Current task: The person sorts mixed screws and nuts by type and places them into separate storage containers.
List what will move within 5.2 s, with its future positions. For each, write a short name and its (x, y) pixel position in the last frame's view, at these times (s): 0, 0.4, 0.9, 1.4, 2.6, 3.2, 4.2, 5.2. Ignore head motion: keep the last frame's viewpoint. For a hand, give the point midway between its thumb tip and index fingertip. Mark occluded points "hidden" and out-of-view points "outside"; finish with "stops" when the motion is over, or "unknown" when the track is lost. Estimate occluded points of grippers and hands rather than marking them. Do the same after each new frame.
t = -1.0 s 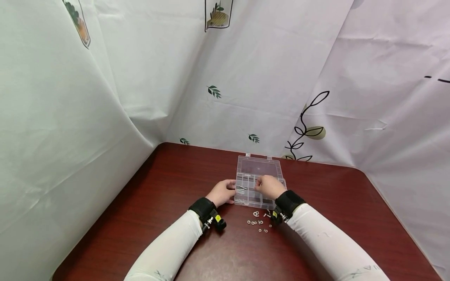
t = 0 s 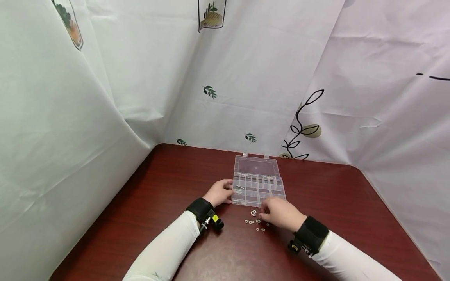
right hand: (263, 219) (266, 232) (266, 231) (265, 230) (255, 189) (255, 190) (258, 194) (262, 220)

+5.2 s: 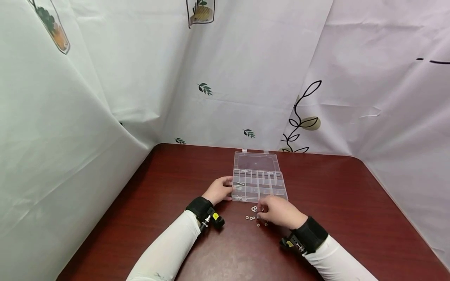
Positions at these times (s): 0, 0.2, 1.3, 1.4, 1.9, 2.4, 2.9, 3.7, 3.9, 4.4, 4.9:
small silver screw: hidden hidden (256, 214) (257, 211) (258, 199) hidden hidden hidden (257, 196) stops
right hand: (261, 217) (259, 221) (261, 216) (261, 213) (262, 201) (257, 194) (256, 196) (261, 198) (266, 206) (267, 212) (268, 213)

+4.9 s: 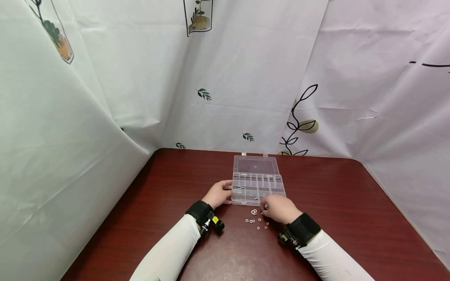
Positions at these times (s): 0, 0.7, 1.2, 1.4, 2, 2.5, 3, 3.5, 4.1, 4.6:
right hand: (267, 216) (263, 213) (259, 201) (258, 196) (258, 197) (257, 197) (258, 200) (259, 213) (258, 216) (258, 217)

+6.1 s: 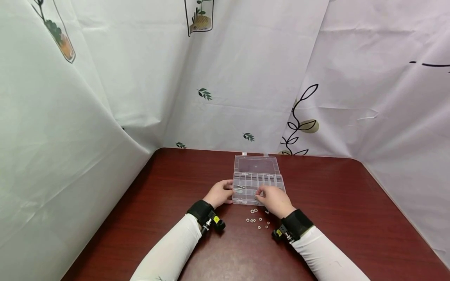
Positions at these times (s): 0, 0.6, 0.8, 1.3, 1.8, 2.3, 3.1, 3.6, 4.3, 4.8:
small silver screw: (267, 213) (267, 213) (267, 213) (267, 213) (267, 212) (267, 212) (261, 201) hidden hidden hidden
right hand: (258, 199) (258, 200) (258, 201) (267, 209) (271, 216) (271, 216) (263, 204) (259, 197) stops

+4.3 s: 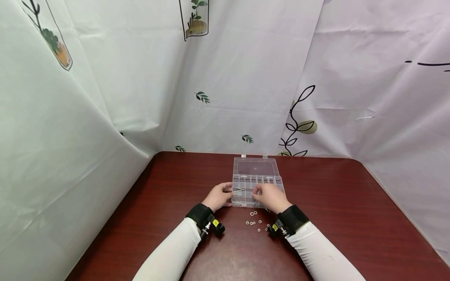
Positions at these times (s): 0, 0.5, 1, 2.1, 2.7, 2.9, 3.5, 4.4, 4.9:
right hand: (256, 198) (256, 199) (257, 199) (270, 215) (270, 216) (270, 216) (269, 216) (259, 199) (259, 201)

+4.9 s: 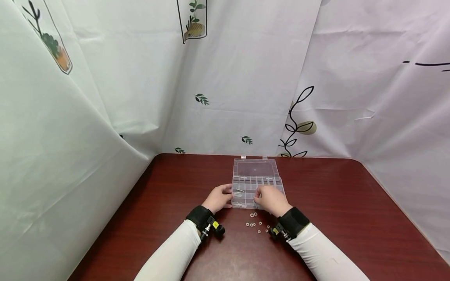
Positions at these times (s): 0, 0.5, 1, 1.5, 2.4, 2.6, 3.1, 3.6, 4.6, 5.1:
right hand: (258, 202) (258, 202) (268, 210) (274, 216) (272, 215) (266, 204) (257, 190) (258, 191) (266, 204) (275, 225)

